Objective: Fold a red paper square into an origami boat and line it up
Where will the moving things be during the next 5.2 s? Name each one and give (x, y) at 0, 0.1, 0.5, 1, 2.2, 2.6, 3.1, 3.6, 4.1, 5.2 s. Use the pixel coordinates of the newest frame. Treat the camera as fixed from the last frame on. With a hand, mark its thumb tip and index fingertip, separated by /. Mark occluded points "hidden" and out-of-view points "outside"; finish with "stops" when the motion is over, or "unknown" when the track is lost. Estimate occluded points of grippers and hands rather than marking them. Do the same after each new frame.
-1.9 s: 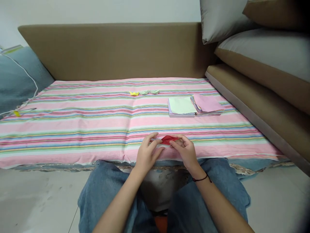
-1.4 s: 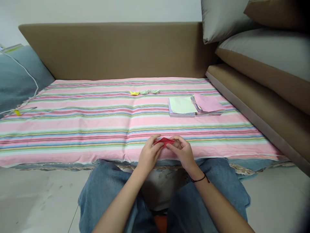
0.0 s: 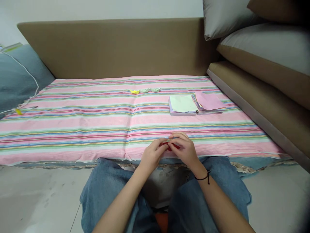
left hand: (166, 149)/(170, 147) (165, 149)/(169, 147) (165, 148)/(168, 147) (165, 148)/(170, 142) (163, 149)/(169, 143) (164, 149)/(169, 144) (164, 149)/(169, 145) (164, 149)/(167, 146) (162, 146)/(159, 142) (168, 148)/(166, 138)

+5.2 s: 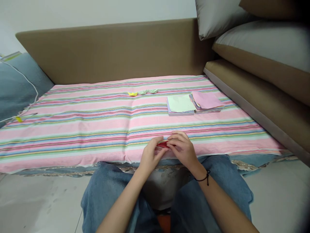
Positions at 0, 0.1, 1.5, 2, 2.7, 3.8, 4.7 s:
left hand: (167, 149)/(165, 139) (164, 147)/(165, 143) (159, 144)/(161, 142) (157, 141)/(156, 138) (157, 141)/(159, 139) (161, 145)/(160, 141) (161, 144)/(164, 144)
right hand: (169, 143)/(166, 145) (169, 143)/(166, 146) (168, 145)/(165, 139) (172, 140)/(172, 136) (171, 143)/(167, 138) (166, 147)/(162, 147) (167, 145)/(163, 146)

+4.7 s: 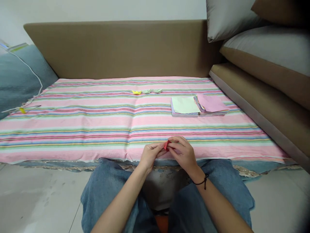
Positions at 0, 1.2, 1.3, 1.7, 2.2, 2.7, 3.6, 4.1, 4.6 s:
red paper boat: (167, 145) (167, 150) (168, 148) (164, 145) (162, 144) (153, 112) (163, 90) stops
left hand: (165, 144)/(167, 144) (168, 152)/(171, 143) (165, 146)/(169, 142) (155, 137)/(171, 144) (156, 136)/(169, 142) (148, 106)/(159, 112) (141, 107)/(146, 110) (143, 107)/(146, 110) (140, 106)/(144, 110)
right hand: (170, 146)/(166, 146) (171, 149)/(167, 150) (170, 148)/(167, 143) (171, 144)/(170, 142) (168, 141)/(167, 140) (158, 110)/(158, 111) (167, 89)/(168, 90) (165, 84)/(164, 84) (154, 86)/(153, 88)

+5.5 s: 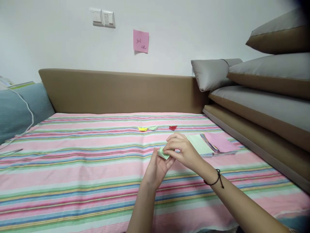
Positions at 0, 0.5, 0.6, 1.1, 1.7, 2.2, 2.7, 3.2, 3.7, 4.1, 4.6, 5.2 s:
light green paper boat: (164, 153) (159, 154) (160, 154) (161, 156) (163, 157) (162, 153) (165, 151) (165, 125) (162, 128) stops
left hand: (158, 146)/(167, 143) (153, 147)/(162, 146) (154, 147)/(162, 146) (156, 147)/(164, 148) (160, 148)/(168, 145) (157, 147)/(166, 145) (160, 148)/(166, 148) (172, 159)/(171, 159) stops
right hand: (164, 150)/(164, 155) (168, 148)/(165, 145) (167, 151)/(164, 148) (164, 154)/(160, 150) (165, 153)/(165, 159) (164, 152)/(164, 155) (166, 148)/(166, 150) (165, 122)/(165, 123) (164, 126)/(163, 127) (168, 122)/(168, 122) (173, 126)/(172, 127) (172, 126)/(171, 127)

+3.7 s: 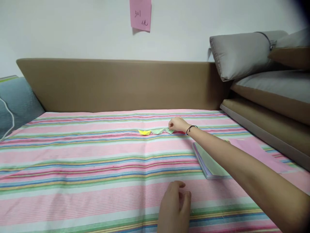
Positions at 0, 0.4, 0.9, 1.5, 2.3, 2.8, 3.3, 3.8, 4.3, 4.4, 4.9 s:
light green paper boat: (157, 131) (157, 131) (157, 131) (157, 131) (157, 133) (156, 176) (153, 186) (153, 167) (158, 131) stops
left hand: (186, 191)/(186, 187) (187, 189)/(187, 186) (187, 189)/(188, 187) (189, 191)/(189, 189) (184, 188)/(186, 186) (146, 168)/(156, 161) (147, 174)/(157, 169) (138, 170)/(151, 160) (164, 171)/(169, 169) (166, 172)/(170, 171) (170, 173)/(175, 174)
right hand: (171, 129)/(171, 130) (178, 123)/(176, 124) (184, 128)/(183, 129) (182, 129)/(181, 130) (158, 131)/(157, 133) (155, 173)/(158, 178) (156, 177)/(154, 183) (158, 157)/(152, 153) (161, 128)/(157, 126) (160, 128)/(157, 127) (160, 130)/(158, 129)

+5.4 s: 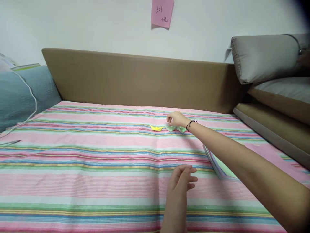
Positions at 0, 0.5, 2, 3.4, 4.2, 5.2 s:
yellow paper boat: (157, 128) (156, 130) (166, 170) (159, 131) stops
left hand: (190, 164)/(192, 168) (186, 165)/(188, 168) (158, 158)/(166, 155) (166, 162)/(169, 164) (165, 163)/(168, 164) (165, 165)/(168, 164)
right hand: (170, 125)/(168, 123) (157, 128)/(155, 129) (167, 164)/(164, 169) (160, 128)/(158, 127) (171, 129)/(169, 129) (160, 130)/(158, 130)

